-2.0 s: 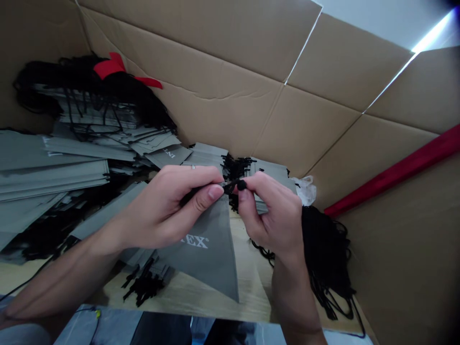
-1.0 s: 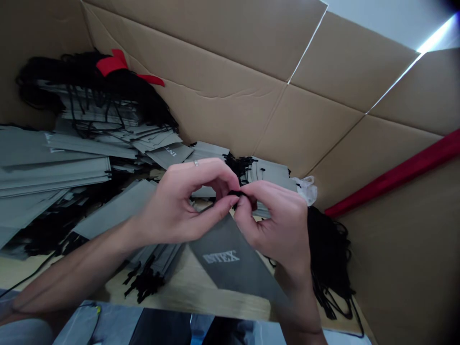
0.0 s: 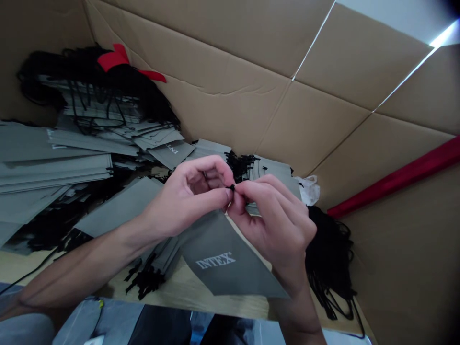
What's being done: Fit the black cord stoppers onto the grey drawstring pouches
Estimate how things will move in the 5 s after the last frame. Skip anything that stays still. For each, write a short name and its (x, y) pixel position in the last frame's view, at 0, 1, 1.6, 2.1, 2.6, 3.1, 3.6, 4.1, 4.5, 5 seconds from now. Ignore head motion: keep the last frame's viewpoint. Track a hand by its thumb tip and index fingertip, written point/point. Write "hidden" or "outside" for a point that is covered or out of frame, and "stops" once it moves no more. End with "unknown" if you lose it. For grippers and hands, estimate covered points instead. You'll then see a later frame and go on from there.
grey INTEX drawstring pouch: (221, 257) (199, 251) (205, 245) (213, 241) (203, 248) (209, 245) (189, 237) (206, 236) (225, 230) (180, 134)
left hand: (235, 197)/(230, 189) (247, 192)/(239, 191) (235, 189)/(235, 185) (225, 184)/(224, 180) (226, 187)/(227, 181) (230, 178)/(229, 170) (236, 179)/(228, 172) (233, 194)/(232, 204) (237, 203)/(237, 206) (163, 130)/(168, 119)
right hand: (233, 193)/(231, 198) (244, 193)/(234, 176) (236, 185)/(230, 187) (220, 185)/(221, 176) (226, 185)/(222, 176) (235, 182)/(227, 178) (229, 187)/(232, 188) (244, 176)/(244, 186) (264, 171)/(260, 178) (252, 170)/(250, 169)

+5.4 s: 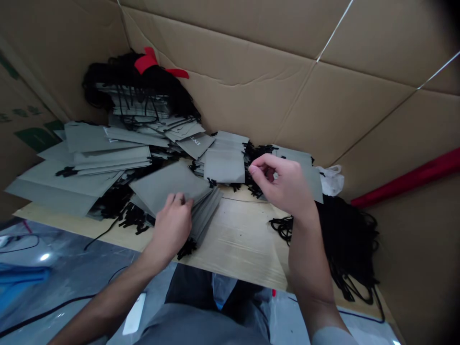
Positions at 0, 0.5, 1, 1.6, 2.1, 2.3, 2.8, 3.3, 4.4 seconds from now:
grey INTEX drawstring pouch: (167, 190) (169, 194) (165, 194) (158, 196) (159, 188) (169, 190) (157, 190) (166, 194) (157, 197)
grey INTEX drawstring pouch: hidden hidden hidden hidden hidden (197, 206) (206, 189) (201, 202) (192, 200)
left hand: (188, 205)/(193, 204) (196, 211)/(193, 209) (191, 206)/(189, 206) (186, 204)/(185, 204) (180, 197)/(179, 195) (192, 201)/(189, 199) (183, 197)/(180, 196) (200, 204)/(197, 200) (186, 203)/(185, 199)
right hand: (251, 169)/(251, 176) (224, 185)/(228, 184) (205, 189)/(207, 181) (203, 184)/(206, 177) (203, 177)/(205, 182) (199, 180)/(205, 183) (222, 172)/(224, 176) (204, 181)/(206, 180) (205, 189)/(208, 181)

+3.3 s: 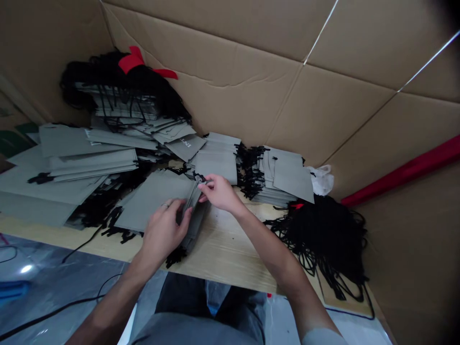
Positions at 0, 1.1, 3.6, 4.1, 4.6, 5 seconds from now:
grey INTEX drawstring pouch: (155, 199) (144, 202) hidden (163, 189) stops
left hand: (190, 208)/(187, 204) (175, 208)/(174, 203) unknown
right hand: (195, 184)/(197, 183) (196, 192)/(199, 183) (205, 179)/(208, 175) (193, 186)/(195, 181) stops

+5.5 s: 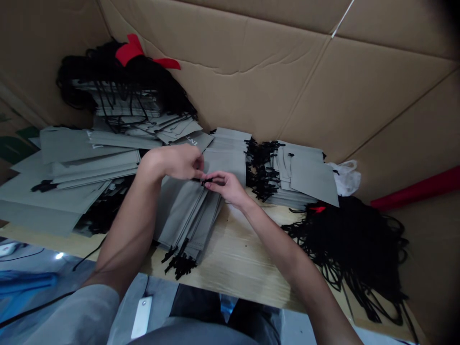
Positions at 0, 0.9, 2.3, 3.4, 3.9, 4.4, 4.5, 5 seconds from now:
grey drawstring pouch: (225, 164) (225, 164) (225, 164) (225, 164) (225, 164) (236, 159) (246, 157) (270, 170)
right hand: (202, 183)/(204, 180) (204, 178)/(204, 177) (205, 177)/(205, 175) (204, 179)/(206, 176) (228, 173)/(233, 167) (252, 157)/(256, 151) (257, 152)/(257, 152) (283, 171)/(295, 174)

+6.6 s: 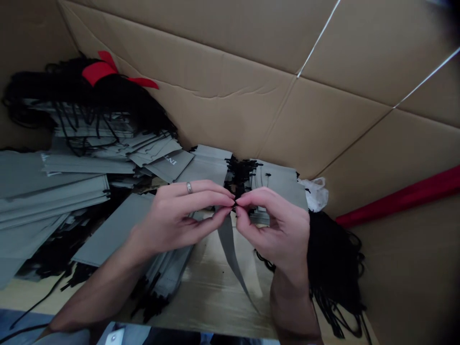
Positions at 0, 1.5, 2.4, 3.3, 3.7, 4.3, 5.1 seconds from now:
grey drawstring pouch: (231, 251) (197, 273) (219, 254) (215, 256) (203, 252) (211, 256) (222, 268)
left hand: (227, 209)/(234, 209) (225, 217)/(224, 219) (230, 204)/(231, 207) (231, 204)/(233, 206) (231, 202)/(233, 206) stops
right hand: (240, 208)/(236, 209) (236, 214)/(235, 213) (240, 203)/(237, 205) (242, 205)/(239, 204) (244, 202)/(239, 204) (247, 201)/(246, 200) (245, 202)/(243, 201)

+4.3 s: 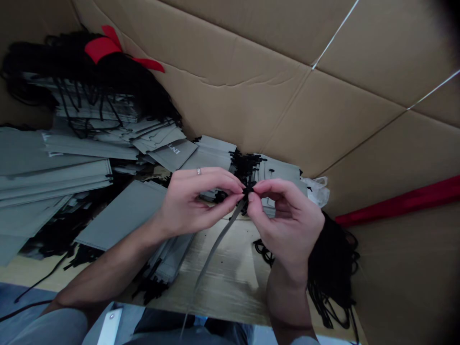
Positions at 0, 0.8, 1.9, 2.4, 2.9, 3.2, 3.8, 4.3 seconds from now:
grey drawstring pouch: (217, 244) (227, 257) (217, 261) (213, 257) (214, 238) (213, 247) (216, 246) (231, 231)
left hand: (243, 196)/(243, 198) (241, 194)/(241, 199) (240, 200)/(243, 203) (249, 207)/(251, 196) (242, 203)/(239, 213) (238, 221)/(232, 235) (241, 203)/(237, 213) (234, 202)/(235, 212)
right hand: (254, 193)/(253, 192) (252, 194)/(251, 192) (252, 198)/(253, 198) (253, 195)/(256, 195) (239, 211)/(238, 205) (245, 214)/(245, 213) (247, 205)/(248, 202) (249, 202)/(247, 204)

